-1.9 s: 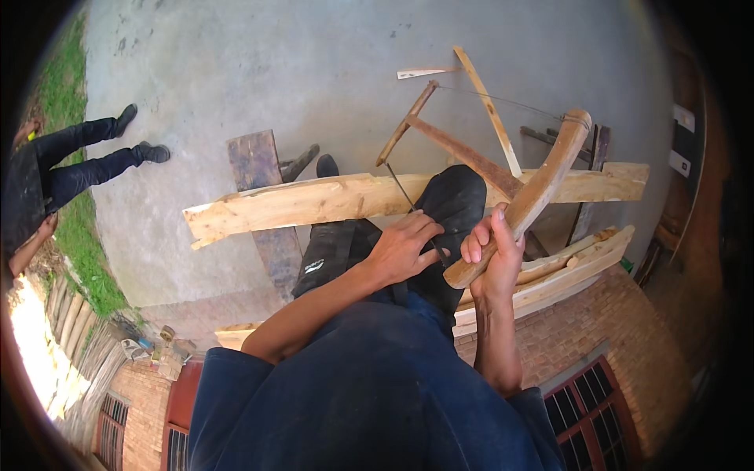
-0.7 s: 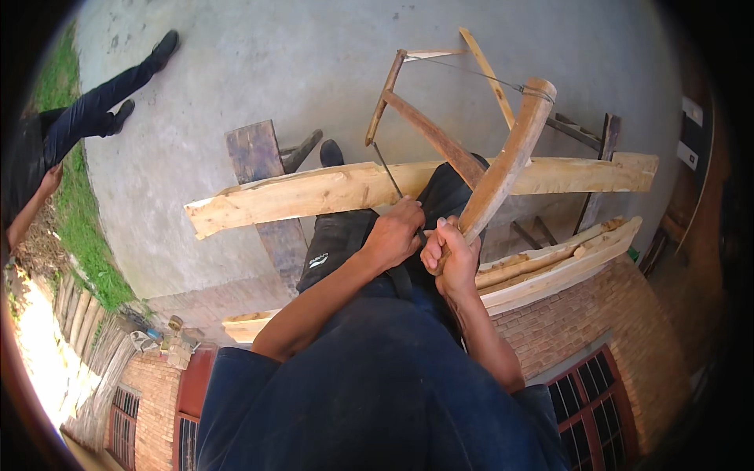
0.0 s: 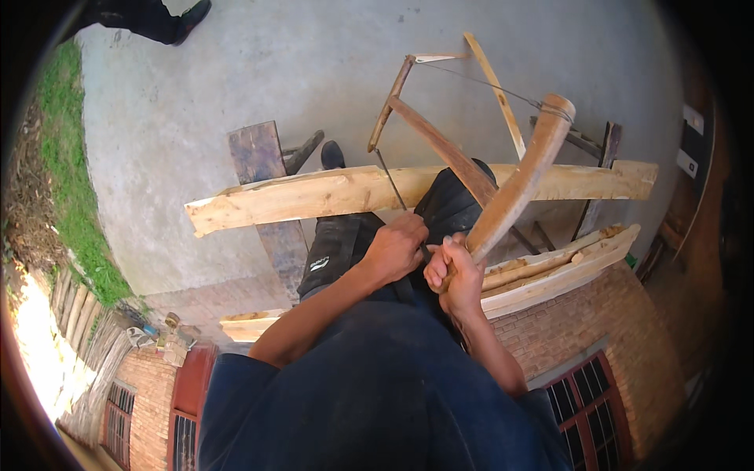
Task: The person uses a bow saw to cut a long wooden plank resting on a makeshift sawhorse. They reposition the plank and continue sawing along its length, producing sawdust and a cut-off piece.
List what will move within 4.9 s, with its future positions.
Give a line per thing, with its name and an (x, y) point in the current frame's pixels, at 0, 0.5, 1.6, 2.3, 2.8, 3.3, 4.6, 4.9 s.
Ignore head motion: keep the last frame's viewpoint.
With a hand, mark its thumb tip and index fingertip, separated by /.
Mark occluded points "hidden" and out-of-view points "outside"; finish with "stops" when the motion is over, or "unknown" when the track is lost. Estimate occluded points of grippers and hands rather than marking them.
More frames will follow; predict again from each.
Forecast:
wooden bow saw: (442, 144) (443, 149) (436, 151) (433, 150) (423, 141) (497, 112) (618, 180) (653, 203)
long wooden plank: (403, 187) (403, 187) (403, 187) (403, 187) (403, 187) (408, 188) (414, 181) (429, 185)
left hand: (420, 247)/(420, 240) (423, 251)/(425, 242) (417, 248)/(412, 243) (412, 245)/(410, 241) (415, 249)/(412, 240) (397, 206)/(393, 178) (303, 207)/(281, 183) (305, 210)/(283, 181)
right hand: (448, 237)/(453, 257) (448, 247)/(454, 269) (427, 244)/(433, 262) (422, 242)/(429, 261) (417, 252)/(423, 266) (496, 237)/(495, 254) (573, 354)/(561, 361) (609, 288)/(602, 301)

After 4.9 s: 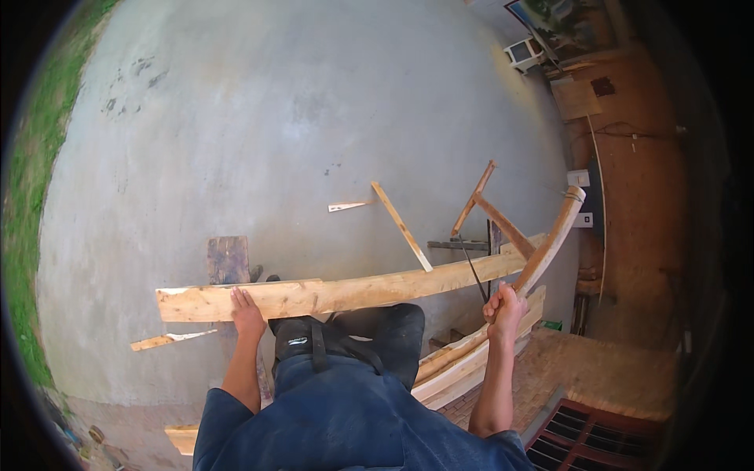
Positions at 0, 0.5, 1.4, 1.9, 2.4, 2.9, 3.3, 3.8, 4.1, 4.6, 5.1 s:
wooden bow saw: (504, 224) (461, 222) (483, 237) (442, 237) (445, 253) (452, 231) (400, 228) (400, 242) (400, 240) (402, 245) (388, 249)
long wooden plank: (359, 292) (389, 279) (389, 279) (389, 279) (389, 279) (389, 279) (397, 288) (395, 307) (401, 309) (400, 305) (392, 308)
long thin wood strip: (402, 226) (392, 228) (307, 175) stops
left hand: (260, 318)/(243, 290) (244, 363)/(246, 368) (310, 310)/(304, 313) (415, 276)/(404, 267) (428, 266)/(427, 248) (435, 256)/(428, 243) (406, 260)/(403, 247) (415, 279)/(400, 263) (418, 279)/(398, 261) (416, 277)/(396, 265) (397, 293)/(378, 274)
right hand: (503, 283)/(504, 294) (454, 238)/(457, 249) (474, 284)/(473, 289) (455, 282)/(453, 278) (453, 269)/(447, 267) (471, 243)/(472, 234) (460, 255)/(461, 253) (457, 265)/(457, 268) (463, 265)/(463, 269) (461, 261)/(462, 267) (444, 266)/(444, 272)

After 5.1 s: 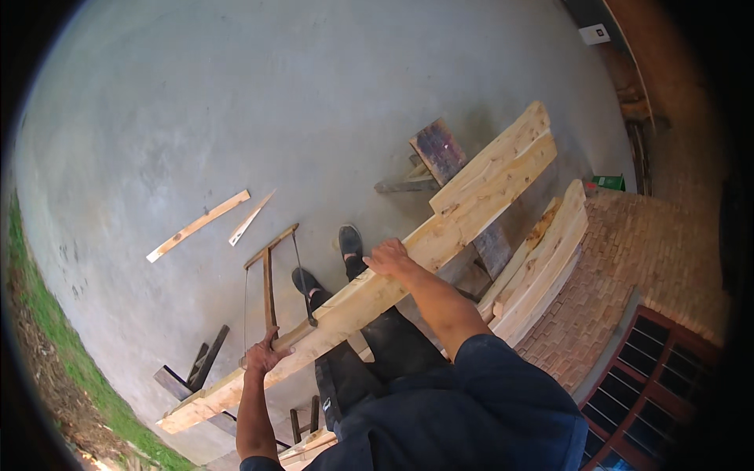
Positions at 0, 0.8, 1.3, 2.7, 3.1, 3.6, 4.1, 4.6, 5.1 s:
wooden bow saw: (269, 294) (280, 285) (272, 295) (282, 299) (290, 299) (286, 307) (273, 305) (288, 307) (391, 243)
long wooden plank: (363, 299) (336, 330) (325, 337) (342, 302) stops
left hand: (296, 351)/(275, 328) (333, 321)/(317, 301) (316, 341)/(299, 324) (303, 353)/(307, 330) (309, 355)/(317, 340) (284, 428)/(303, 424) (218, 449)/(240, 451) (321, 409)/(314, 401) (357, 379)/(347, 370)
right hand: (365, 259)/(378, 258) (398, 232)/(415, 231) (372, 252)/(391, 250) (385, 317)/(384, 312) (364, 363)/(354, 342) (384, 152)/(394, 126) (419, 139)/(429, 141) (511, 388)/(527, 365) (526, 305)/(535, 303)

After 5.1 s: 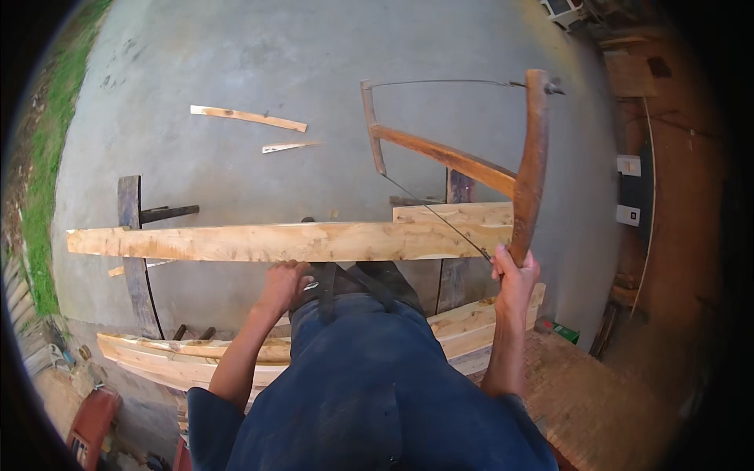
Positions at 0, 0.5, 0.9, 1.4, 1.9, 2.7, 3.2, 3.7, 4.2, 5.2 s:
wooden bow saw: (445, 155) (399, 194) (376, 205) (367, 212) (384, 198) (401, 196) (411, 191) (417, 190) (391, 185) (357, 215)
long wooden plank: (312, 241) (312, 241) (308, 238) (302, 237) (304, 246) (341, 248) (314, 247) (310, 247) (295, 241) (312, 244)
left hand: (311, 281)/(308, 269) (343, 298)/(335, 290) (367, 255)/(359, 257) (365, 238)/(366, 235) (355, 247)/(357, 246) (304, 259)/(273, 247) (313, 257)/(272, 244) (319, 257)/(278, 245) (318, 254)/(279, 243) (315, 253)/(279, 243)
right hand: (498, 244)/(502, 251) (446, 232)/(454, 237) (426, 245)/(439, 246) (426, 250)/(439, 249) (442, 248)/(454, 254) (416, 264)/(417, 256) (430, 244)/(436, 254) (440, 243)/(443, 255) (426, 232)/(431, 242) (417, 249)/(432, 252)

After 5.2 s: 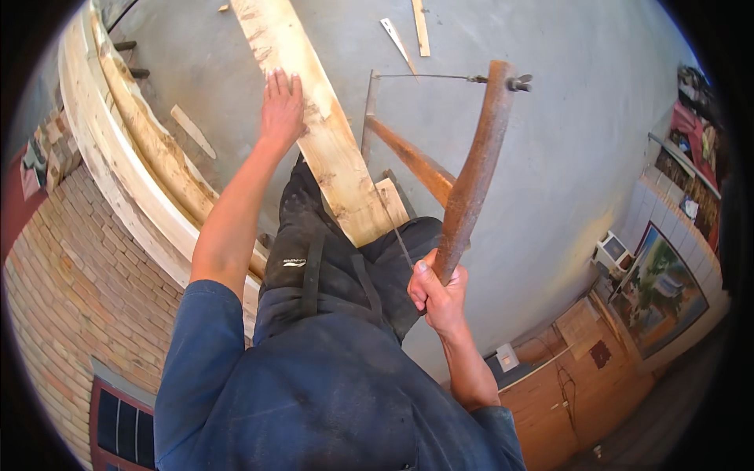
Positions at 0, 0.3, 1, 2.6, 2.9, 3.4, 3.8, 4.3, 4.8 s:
wooden bow saw: (415, 161) (417, 171) (412, 178) (357, 154) (360, 153) (376, 161) (377, 175) (409, 177) (392, 161)
left hand: (302, 123)/(294, 76) (369, 219)/(372, 167) (418, 293)/(405, 287) (384, 250)/(382, 244) (383, 250)/(371, 251) (396, 267)/(388, 267) (407, 279)/(398, 276) (430, 300)/(420, 291) (422, 276)/(412, 266)
right hand: (418, 261)/(423, 279) (419, 283)/(422, 298) (408, 298)/(410, 312) (333, 248)/(354, 239) (323, 250)/(345, 242) (348, 272)/(364, 262) (372, 291)/(380, 272) (409, 295)/(417, 311) (398, 265)/(406, 282)

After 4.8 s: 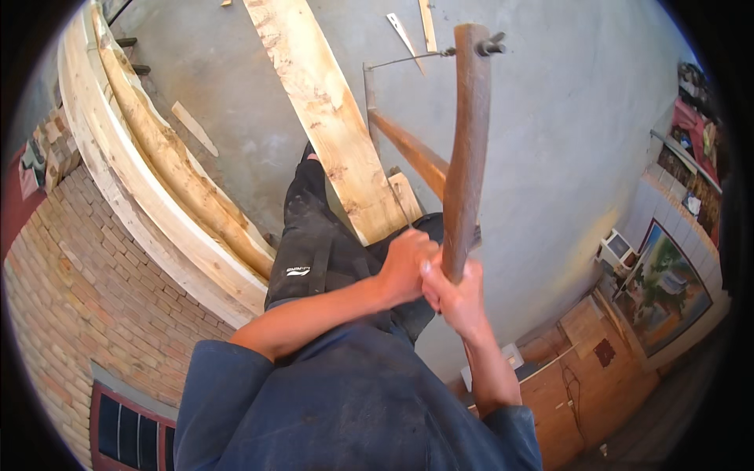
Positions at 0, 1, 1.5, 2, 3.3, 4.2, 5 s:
wooden bow saw: (415, 153) (404, 154) (394, 148) (396, 152) (402, 156) (404, 151) (425, 174)
left hand: (443, 275)/(433, 265) (441, 267)/(429, 259) (434, 257)/(422, 246) (430, 256)/(423, 244) (447, 268)/(433, 254) (442, 267)/(435, 248) (469, 314)/(464, 296)
right hand: (425, 262)/(433, 281) (416, 254)/(427, 271) (401, 234)/(412, 250) (401, 236)/(412, 253) (409, 250)/(425, 277) (414, 243)/(423, 262) (445, 291)/(457, 311)

